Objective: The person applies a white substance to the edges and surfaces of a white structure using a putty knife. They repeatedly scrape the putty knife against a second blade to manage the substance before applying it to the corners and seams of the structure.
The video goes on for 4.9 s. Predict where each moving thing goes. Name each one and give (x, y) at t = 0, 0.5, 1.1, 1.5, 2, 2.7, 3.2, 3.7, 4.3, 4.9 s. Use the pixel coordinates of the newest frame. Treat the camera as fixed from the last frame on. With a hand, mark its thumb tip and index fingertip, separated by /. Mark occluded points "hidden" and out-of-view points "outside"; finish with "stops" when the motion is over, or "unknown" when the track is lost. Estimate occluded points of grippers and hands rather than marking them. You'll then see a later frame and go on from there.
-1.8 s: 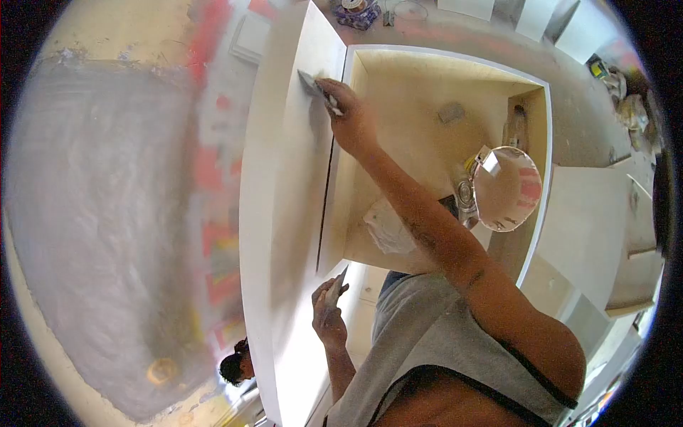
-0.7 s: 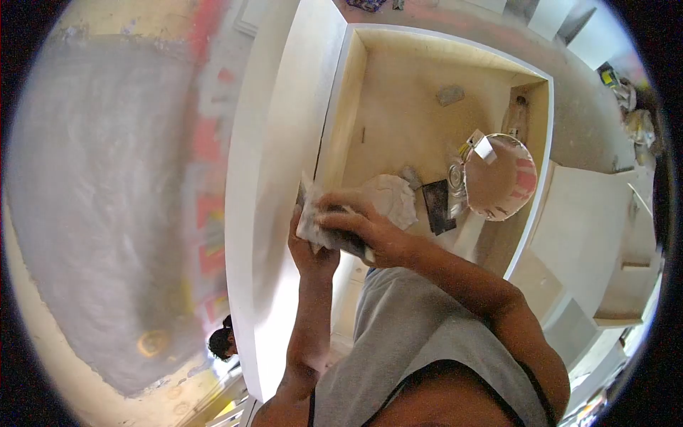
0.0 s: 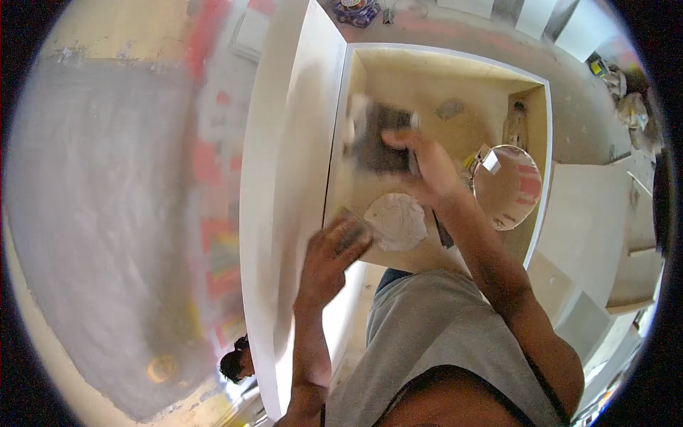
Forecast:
dark putty scraper blade: (381, 137) (347, 35) (352, 41) (337, 82) (326, 150) (356, 202) (334, 52) (348, 206) (378, 200) (366, 44)
shiny putty-smeared metal blade: (352, 233) (358, 269) (353, 266) (345, 275) (331, 277) (346, 245) (338, 299) (328, 264) (347, 234) (345, 259)
left hand: (345, 248)/(363, 235) (358, 282)/(361, 266) (350, 279)/(358, 268) (346, 283)/(344, 266) (337, 291)/(317, 266) (312, 241)/(327, 223) (312, 297)/(324, 284) (309, 262)/(321, 252) (359, 239)/(362, 215) (352, 269)/(357, 248)
right hand: (388, 129)/(367, 129) (348, 40)/(350, 30) (346, 40)/(350, 35) (339, 97)/(333, 77) (333, 160)/(326, 140) (380, 214)/(352, 191) (336, 68)/(333, 49) (356, 219)/(337, 198) (398, 198)/(381, 196) (365, 60)/(364, 56)

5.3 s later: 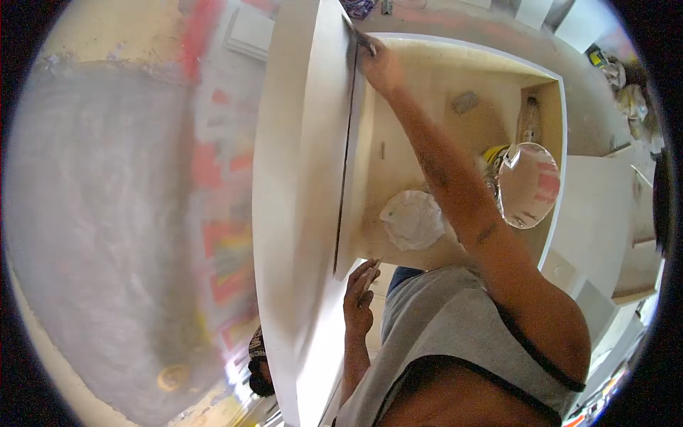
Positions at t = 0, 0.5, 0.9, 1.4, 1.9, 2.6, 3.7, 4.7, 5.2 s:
dark putty scraper blade: (360, 37) (364, 31) (359, 47) (345, 130) (368, 197) (362, 25) (388, 231) (385, 160) outside
shiny putty-smeared metal blade: (367, 280) (362, 279) (365, 283) (362, 292) (365, 269) (370, 286) (351, 249) (343, 295) (349, 379)
left hand: (374, 291)/(376, 268) (367, 285)/(369, 266) (369, 294)/(363, 274) (359, 307)/(357, 283) (353, 280)/(349, 255) (352, 283)/(361, 275) (336, 245)/(338, 229) (321, 308)/(327, 283) (330, 389)/(334, 370)
right hand: (361, 47)/(366, 39) (362, 36)/(366, 28) (360, 52)/(360, 39) (354, 146)/(348, 118) (376, 218)/(358, 192) (369, 42)/(363, 20) (396, 243)/(381, 214) (389, 159)/(372, 156) (405, 423)/outside

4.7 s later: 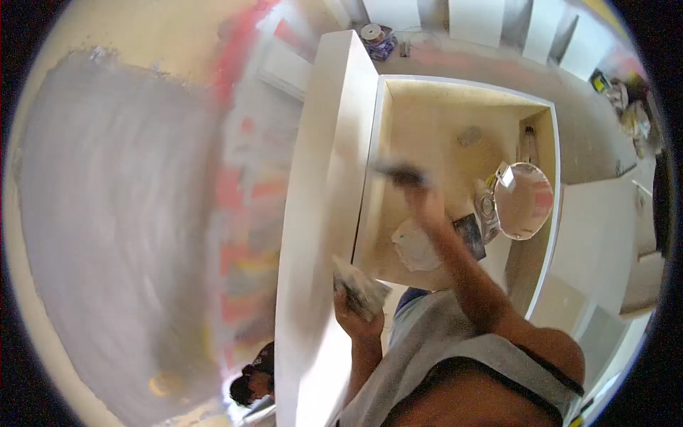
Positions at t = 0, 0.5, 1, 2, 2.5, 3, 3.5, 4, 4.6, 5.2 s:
dark putty scraper blade: (399, 173) (408, 405) outside outside outside outside (345, 424) outside (308, 401) outside
shiny putty-smeared metal blade: (360, 288) (359, 363) (393, 416) outside outside outside outside outside outside outside
left hand: (339, 297)/(346, 278) (341, 372)/(346, 353) (385, 423)/(383, 413) outside outside outside outside outside outside outside
right hand: (402, 171)/(389, 170) (411, 399)/(395, 416) (403, 381)/(386, 376) outside outside outside (362, 418)/(341, 426) outside (319, 402)/(303, 404) outside

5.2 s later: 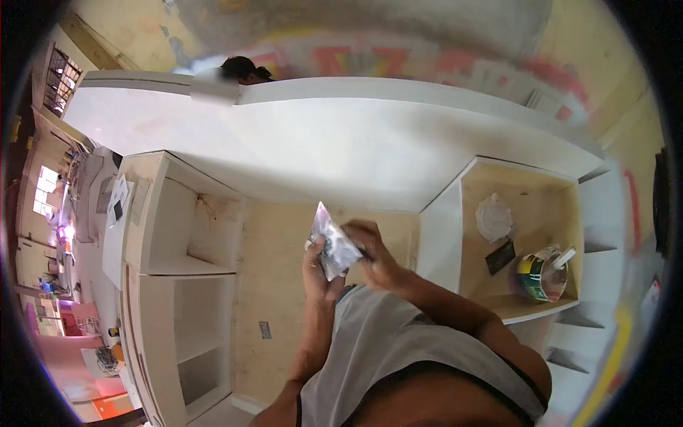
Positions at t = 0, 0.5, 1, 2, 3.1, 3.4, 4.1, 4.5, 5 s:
dark putty scraper blade: (362, 254) (354, 119) (323, 272) hidden (371, 365) (479, 379) (575, 405) (570, 399) hidden
shiny putty-smeared metal blade: (333, 242) (344, 271) (298, 286) (348, 312) (326, 366) (451, 378) (562, 401) (578, 391) (598, 383)
left hand: (317, 240)/(326, 229) (331, 271)/(337, 256) (288, 291)/(295, 284) (343, 321)/(331, 306) (337, 377)/(328, 359) (448, 387)/(450, 372) (564, 401)/(564, 394) (586, 383)/(582, 384) (603, 378)/(599, 380)
right hand: (350, 251)/(346, 234) (360, 140)/(353, 123) (328, 279)/(309, 272) (345, 240)/(333, 249) (374, 371)/(370, 361) (482, 384)/(478, 375) (571, 411)/(569, 408) (564, 405)/(570, 399) unknown

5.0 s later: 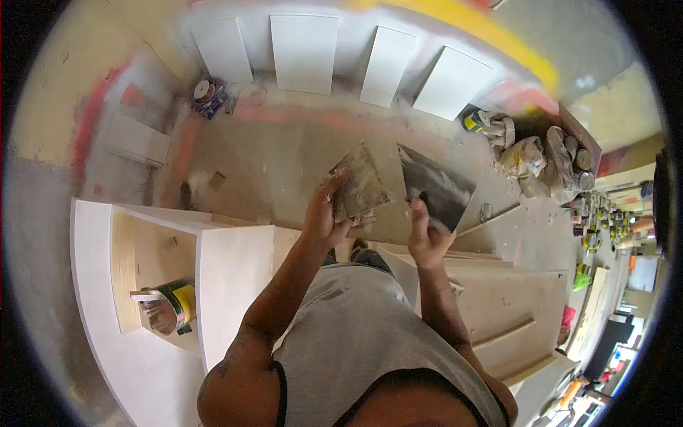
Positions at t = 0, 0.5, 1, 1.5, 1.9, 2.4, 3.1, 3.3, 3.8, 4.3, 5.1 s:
dark putty scraper blade: (435, 188) (435, 176) (434, 166) (457, 144) (448, 154) (432, 172) (446, 176) (444, 174) (435, 167) (436, 155) (462, 135)
shiny putty-smeared metal blade: (357, 185) (411, 177) (414, 174) (406, 168) (447, 179) (362, 149) (380, 165) (393, 169) (384, 170) (377, 157) (410, 174)
left hand: (342, 171)/(356, 170) (402, 170)/(393, 160) (402, 161)/(401, 159) (403, 165)/(397, 161) (440, 175)/(428, 165) (377, 195)/(363, 171) (389, 190)/(388, 179) (401, 188)/(386, 161) (401, 181)/(385, 160) (393, 174)/(382, 166) (408, 168)/(400, 177)
right hand: (416, 206)/(420, 190) (400, 201)/(401, 170) (427, 179)/(422, 160) (438, 170)/(436, 151) (405, 200)/(403, 180) (447, 174)/(440, 161) (452, 182)/(443, 176) (449, 180)/(443, 176) (439, 175)/(430, 166) (437, 164)/(431, 162) (462, 144)/(451, 143)

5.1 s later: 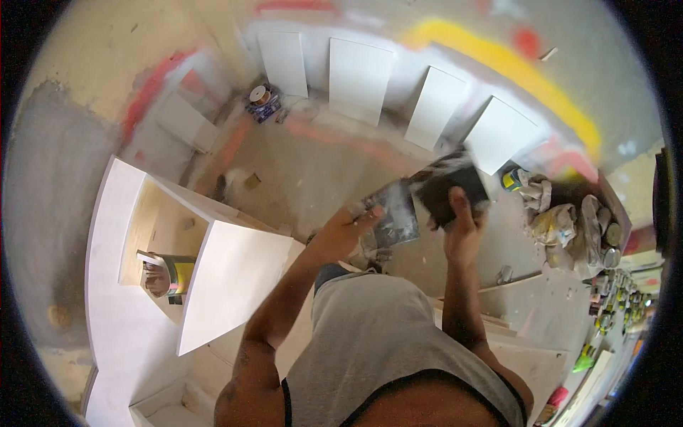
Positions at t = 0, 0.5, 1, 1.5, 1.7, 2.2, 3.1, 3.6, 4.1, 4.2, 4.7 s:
dark putty scraper blade: (449, 187) (433, 206) (415, 209) (407, 209) (410, 209) (409, 204) (398, 212) (359, 230) (425, 199) (450, 197) (411, 194)
shiny putty-smeared metal blade: (387, 216) (366, 200) (370, 215) (360, 214) (361, 215) (361, 213) (365, 205) (343, 199) (340, 210) (346, 216) (329, 210)
left hand: (383, 209)/(381, 217) (358, 204)/(360, 200) (382, 223)/(381, 190) (369, 223)/(375, 191) (367, 223)/(370, 193) (375, 223)/(365, 185) (339, 193)/(352, 190) (353, 223)/(364, 216) (329, 206)/(330, 199) (330, 202)/(333, 199) (319, 209)/(317, 203)
right hand: (446, 195)/(438, 193) (425, 223)/(424, 212) (423, 209)/(420, 201) (415, 211)/(409, 200) (415, 212)/(410, 202) (412, 210)/(409, 200) (405, 219)/(405, 204) (374, 220)/(372, 206) (420, 216)/(418, 208) (414, 208)/(415, 196) (422, 199)/(416, 196)

